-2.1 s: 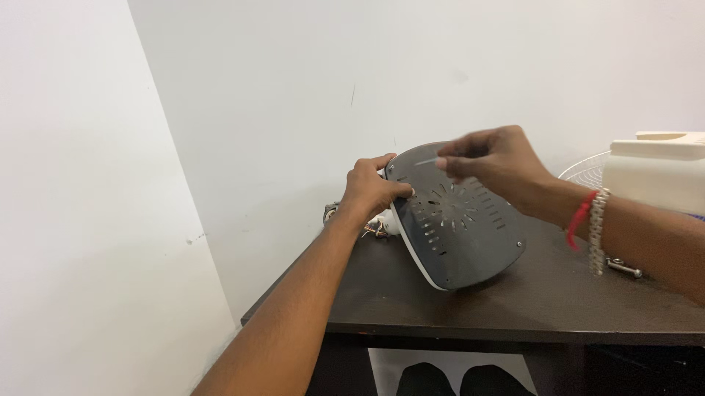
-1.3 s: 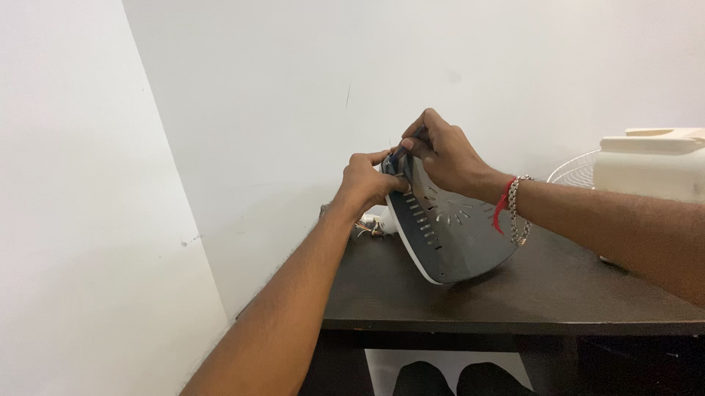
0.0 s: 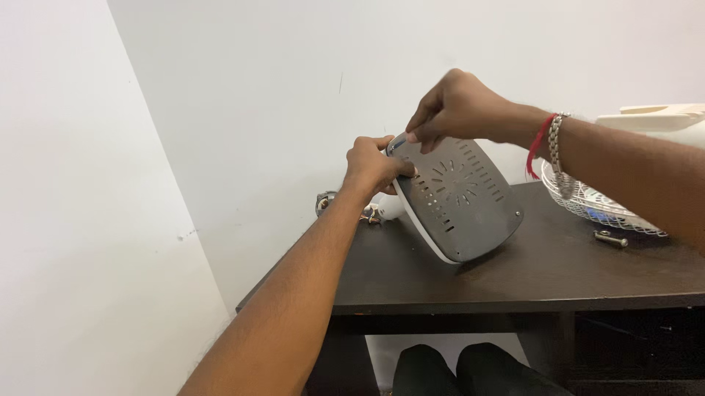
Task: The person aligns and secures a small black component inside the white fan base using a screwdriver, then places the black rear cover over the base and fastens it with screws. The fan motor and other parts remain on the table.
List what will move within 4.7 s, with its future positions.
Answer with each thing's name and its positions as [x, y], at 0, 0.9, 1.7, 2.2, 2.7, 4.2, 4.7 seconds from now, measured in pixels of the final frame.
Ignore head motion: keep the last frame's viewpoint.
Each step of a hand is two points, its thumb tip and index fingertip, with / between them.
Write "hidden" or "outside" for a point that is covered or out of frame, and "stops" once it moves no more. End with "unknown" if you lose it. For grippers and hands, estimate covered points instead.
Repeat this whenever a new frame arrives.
right hand: [414, 137]/[414, 133] [406, 124]/[403, 120] [415, 126]/[421, 121] [418, 129]/[421, 135] [419, 141]/[429, 130] [412, 150]/[417, 142] [417, 138]/[427, 133]

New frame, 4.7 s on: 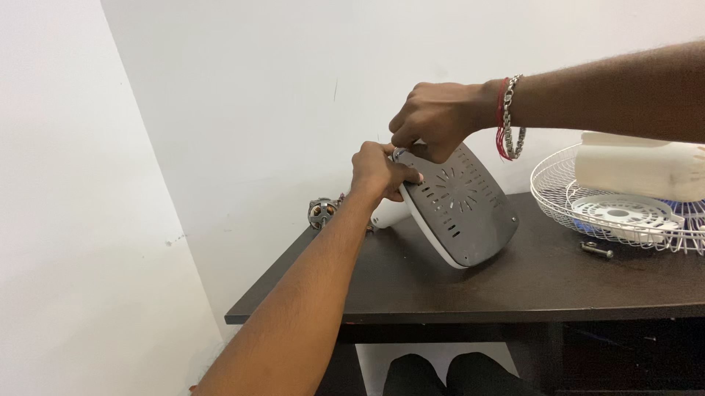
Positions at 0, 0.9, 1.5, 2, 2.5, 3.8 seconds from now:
right hand: [416, 144]/[426, 140] [412, 151]/[426, 150] [417, 154]/[426, 147] [417, 148]/[432, 152] [409, 145]/[416, 147] [432, 157]/[430, 146]

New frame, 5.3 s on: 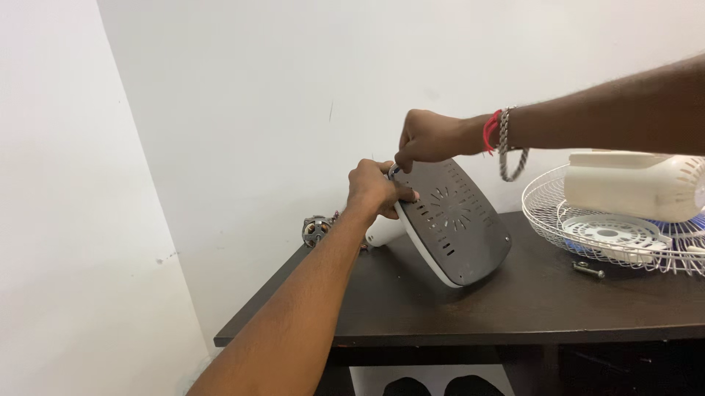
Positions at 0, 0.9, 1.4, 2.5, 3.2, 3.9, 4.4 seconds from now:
white fan base with black vented cover: [448, 219] [448, 218] [448, 216] [452, 204] stops
small screwdriver: [400, 166] [403, 168] [401, 167] [431, 182] [427, 215] [428, 227] [428, 231]
left hand: [414, 197]/[401, 179] [413, 196]/[397, 173] [415, 196]/[390, 169] [406, 196]/[397, 184] [412, 193]/[414, 213] [411, 203]/[416, 227] [411, 207]/[412, 227]
right hand: [404, 164]/[414, 171] [415, 172]/[422, 160] [403, 169]/[416, 175] [435, 186]/[431, 187] [454, 220]/[441, 212] [433, 229]/[434, 228] [429, 236]/[433, 232]

